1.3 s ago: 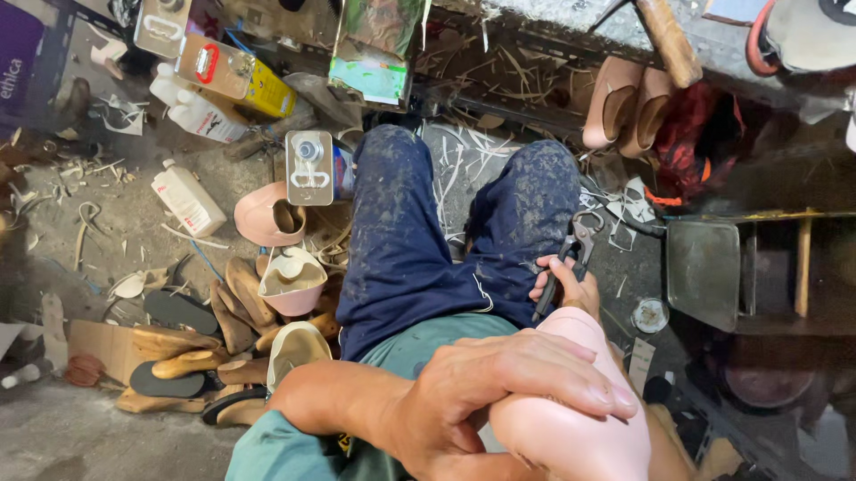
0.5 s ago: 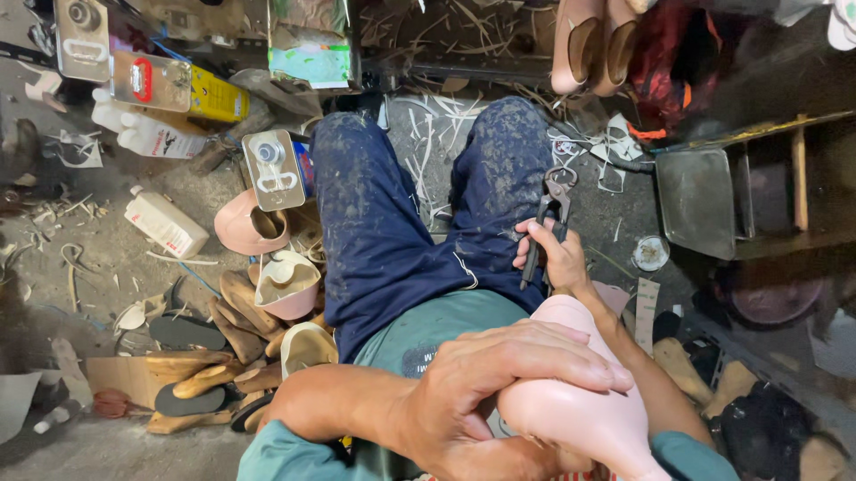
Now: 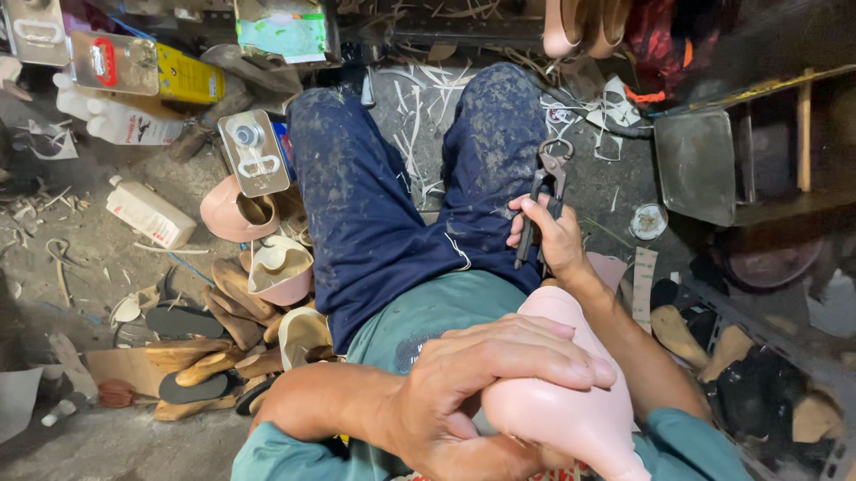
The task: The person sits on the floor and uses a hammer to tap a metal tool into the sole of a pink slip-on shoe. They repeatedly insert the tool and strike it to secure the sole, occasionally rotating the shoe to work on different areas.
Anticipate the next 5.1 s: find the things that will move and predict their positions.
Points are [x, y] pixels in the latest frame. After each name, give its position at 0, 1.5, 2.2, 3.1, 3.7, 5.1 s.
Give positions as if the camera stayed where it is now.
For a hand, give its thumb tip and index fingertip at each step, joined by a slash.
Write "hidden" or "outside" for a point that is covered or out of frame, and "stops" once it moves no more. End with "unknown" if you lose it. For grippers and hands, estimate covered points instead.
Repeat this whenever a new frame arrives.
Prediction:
pink slip-on shoe on a wooden last: [562, 394] [545, 384] [448, 245] [384, 176] [394, 188] [384, 162]
black-handled metal pincers: [543, 198] [546, 196] [572, 185] [425, 242] [446, 278] [437, 234]
left hand: [545, 462]/[580, 383] [539, 455]/[565, 374] [408, 262]/[398, 198] [365, 224]/[347, 194] [370, 244]/[373, 219] [360, 211]/[362, 190]
right hand: [528, 209]/[514, 214] [528, 207]/[519, 218] [556, 212]/[550, 204] [435, 282]/[434, 277] [447, 302]/[458, 336] [439, 270]/[448, 273]

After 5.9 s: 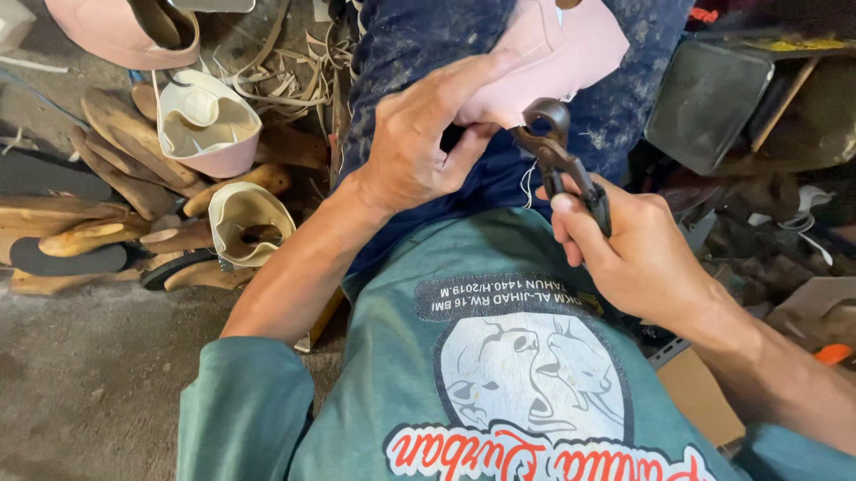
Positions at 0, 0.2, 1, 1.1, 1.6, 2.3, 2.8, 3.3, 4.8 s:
pink slip-on shoe on a wooden last: [548, 60] [545, 42] [555, 35] [546, 26] [545, 38] [555, 38] [576, 19] outside [599, 3]
black-handled metal pincers: [564, 163] [558, 159] [557, 143] [554, 139] [545, 151] [549, 120] [566, 195] stops
left hand: [487, 120]/[494, 71] [492, 105]/[485, 41] [486, 91]/[488, 42] [487, 92]/[458, 20] [492, 98]/[470, 39] [524, 66]/[519, 32] [532, 16]/outside [527, 4]/outside [511, 25]/outside
right hand: [562, 208]/[568, 246] [557, 195]/[540, 202] [562, 185]/[564, 215] [557, 176]/[550, 203] [538, 178]/[524, 204] [545, 142]/[551, 174] [714, 120]/[748, 52] outside outside

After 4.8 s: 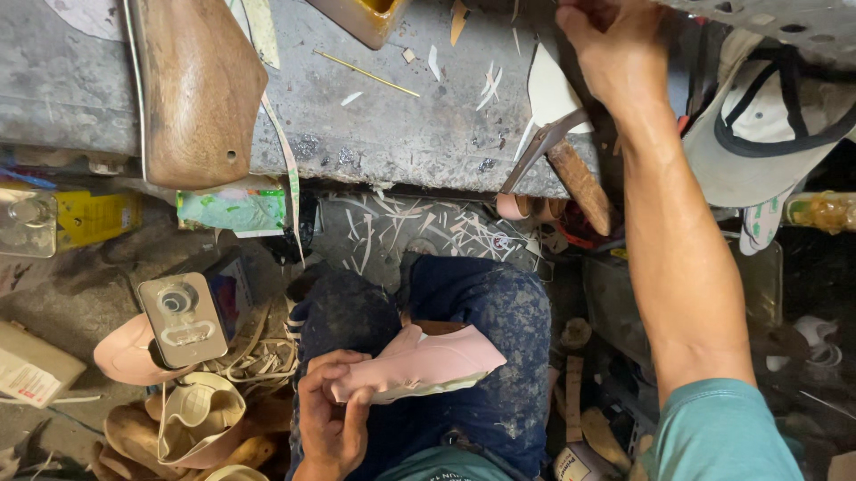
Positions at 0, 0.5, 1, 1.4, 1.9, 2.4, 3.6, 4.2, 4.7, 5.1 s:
pink slip-on shoe on a wooden last: [425, 361] [424, 372] [419, 365] [422, 364] [417, 369] [403, 361] [413, 358] [424, 366] [412, 371] [415, 368]
cobbler's hammer with wooden handle: [562, 155] [562, 155] [562, 155] [562, 155] [562, 155] [562, 155] hidden [500, 404] [440, 412] [474, 424]
left hand: [364, 396]/[345, 377] [367, 397]/[351, 379] [362, 401]/[349, 376] [368, 403]/[353, 378] [369, 408]/[352, 382] [375, 401]/[357, 375] [365, 390]/[348, 353] [373, 388]/[350, 355] [365, 397]/[346, 358] [364, 398]/[338, 354]

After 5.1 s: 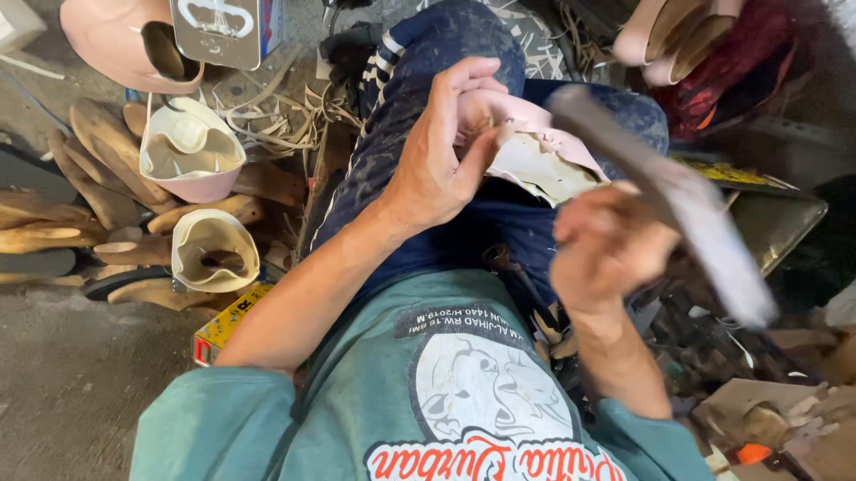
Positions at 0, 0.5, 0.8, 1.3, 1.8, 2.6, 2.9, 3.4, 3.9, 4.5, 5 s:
pink slip-on shoe on a wooden last: [532, 147] [528, 151] [521, 142] [521, 141] [521, 150] [530, 128] [529, 149] [499, 178] [484, 164] [555, 229] [556, 252]
black-handled metal pincers: [519, 277] [519, 277] [519, 277] [519, 277] [519, 277] [519, 277] [519, 277] [519, 277] [519, 277] [510, 291] [578, 294]
cobbler's hammer with wooden handle: [658, 194] [645, 190] [623, 171] [628, 180] [702, 149] hidden hidden hidden hidden hidden hidden
left hand: [500, 139]/[487, 73] [494, 134]/[485, 61] [493, 132]/[480, 53] [491, 143]/[465, 43] [493, 156]/[463, 51] [512, 246]/[517, 236] [497, 190]/[488, 142] [468, 145]/[524, 127] [454, 130]/[509, 125] [540, 220]/[492, 105] [489, 250]/[510, 212]
right hand: [619, 222]/[636, 207] [597, 208]/[607, 177] [577, 192]/[568, 168] [583, 182]/[589, 143] [639, 168]/[640, 156] unknown

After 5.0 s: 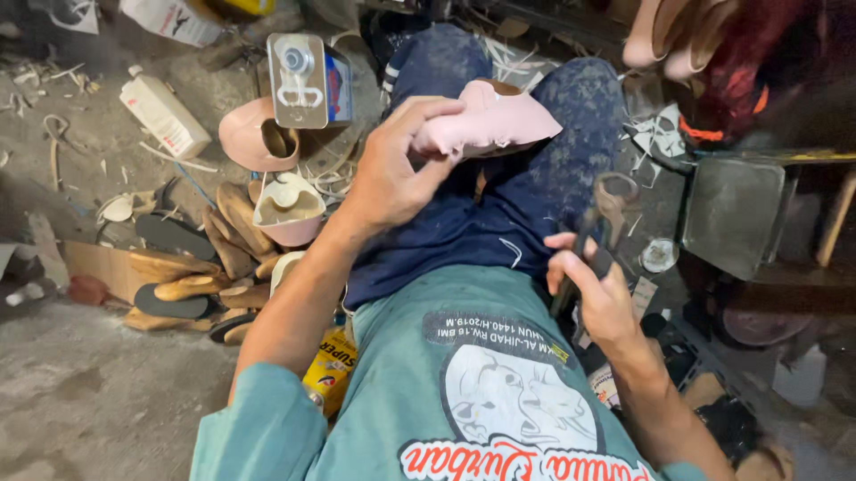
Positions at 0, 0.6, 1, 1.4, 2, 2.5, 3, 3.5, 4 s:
pink slip-on shoe on a wooden last: [488, 123] [492, 114] [490, 119] [467, 121] [467, 98] [468, 111] [458, 152] [444, 131] [443, 134]
black-handled metal pincers: [597, 240] [499, 191] [503, 198] [510, 197] [506, 227] [496, 205] [513, 222] [513, 199] [511, 193]
left hand: [456, 160]/[461, 117] [446, 147]/[442, 121] [449, 152]/[454, 129] [441, 155]/[444, 127] [437, 136]/[443, 111] [443, 154]/[449, 125] [454, 188]/[453, 148] [454, 158]/[440, 131] [458, 157]/[425, 154]
right hand: [567, 261]/[557, 290] [508, 226]/[512, 243] [512, 231]/[499, 211] [520, 226]/[532, 217] [509, 253]/[503, 259] [496, 239]/[487, 223] [518, 266]/[529, 230] [512, 232]/[518, 204] [515, 218]/[513, 194]

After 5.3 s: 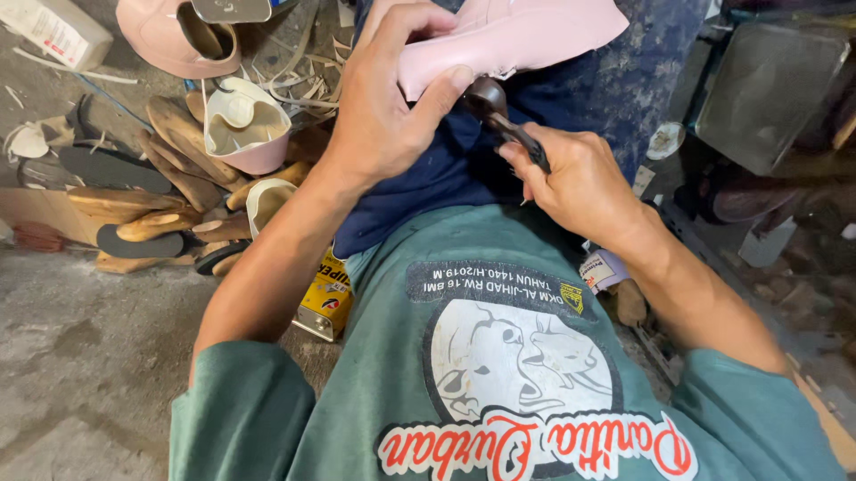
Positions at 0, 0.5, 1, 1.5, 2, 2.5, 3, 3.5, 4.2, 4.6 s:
pink slip-on shoe on a wooden last: [515, 43] [520, 70] [526, 57] [535, 52] [525, 56] [511, 58] [524, 55] [507, 54] [490, 55] [491, 79]
black-handled metal pincers: [511, 131] [561, 204] stops
cobbler's hammer with wooden handle: hidden hidden hidden [624, 113] [615, 104] [642, 69] [602, 100] [691, 84] [628, 48] [826, 68]
left hand: [469, 83]/[452, 41] [476, 61]/[458, 43] [478, 43]/[466, 33] [486, 43]/[476, 37] [475, 46]/[468, 40] [471, 48]/[469, 38] [475, 96]/[466, 40] [480, 96]/[463, 43] [459, 95]/[454, 41] [508, 113]/[451, 21]
right hand: [506, 160]/[525, 182] [711, 119]/[724, 51] unknown

